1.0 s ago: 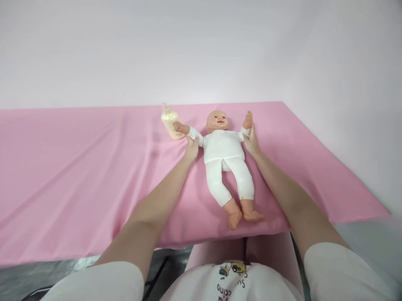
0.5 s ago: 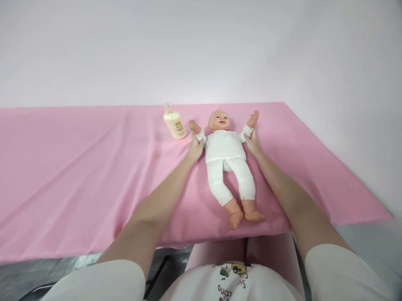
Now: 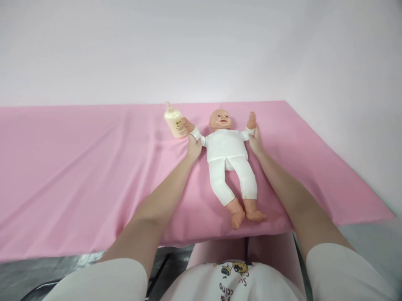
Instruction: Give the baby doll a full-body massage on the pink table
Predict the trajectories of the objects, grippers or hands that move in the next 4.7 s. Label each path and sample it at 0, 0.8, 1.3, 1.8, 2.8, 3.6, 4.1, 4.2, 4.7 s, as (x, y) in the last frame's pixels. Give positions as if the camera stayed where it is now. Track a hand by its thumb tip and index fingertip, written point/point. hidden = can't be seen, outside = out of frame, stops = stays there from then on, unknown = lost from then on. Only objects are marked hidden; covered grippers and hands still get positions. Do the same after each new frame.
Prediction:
left hand: (201, 139)/(191, 126) (205, 137)/(188, 126) (204, 140)/(202, 127) (202, 137)/(184, 125) (203, 138)/(193, 127) (200, 137)/(190, 129) (206, 142)/(207, 129) (205, 140)/(202, 129) (202, 136)/(196, 130)

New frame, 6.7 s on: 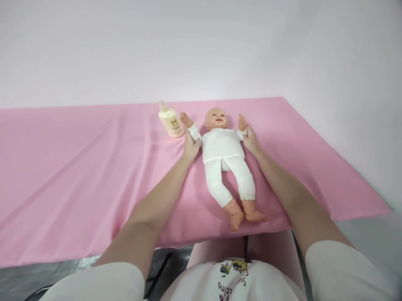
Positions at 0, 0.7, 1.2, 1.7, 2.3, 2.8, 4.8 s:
right hand: (239, 132)/(239, 121) (245, 128)/(254, 120) (238, 136)/(232, 126) (249, 124)/(259, 114) (239, 129)/(243, 117) (246, 126)/(258, 113) (240, 131)/(244, 123)

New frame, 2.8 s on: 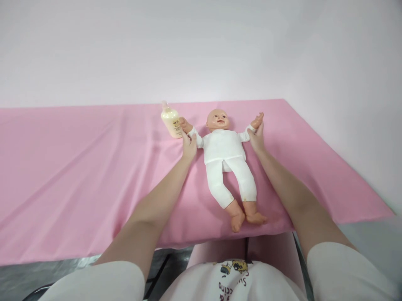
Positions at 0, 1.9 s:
right hand: (247, 127)/(259, 114) (242, 132)/(245, 124)

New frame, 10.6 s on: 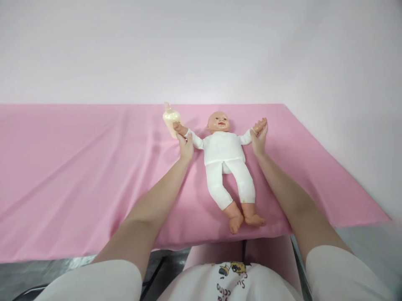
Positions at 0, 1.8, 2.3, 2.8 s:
right hand: (250, 129)/(264, 118) (247, 132)/(258, 121) (236, 138)/(239, 125) (249, 132)/(258, 123)

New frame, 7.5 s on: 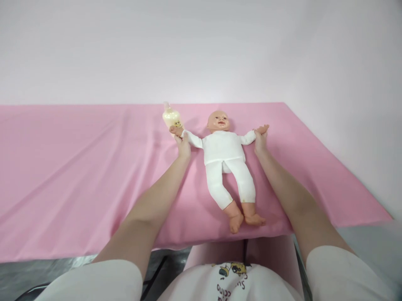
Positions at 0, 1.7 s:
left hand: (185, 130)/(182, 129) (193, 134)/(189, 130)
right hand: (255, 128)/(266, 120) (244, 131)/(257, 121)

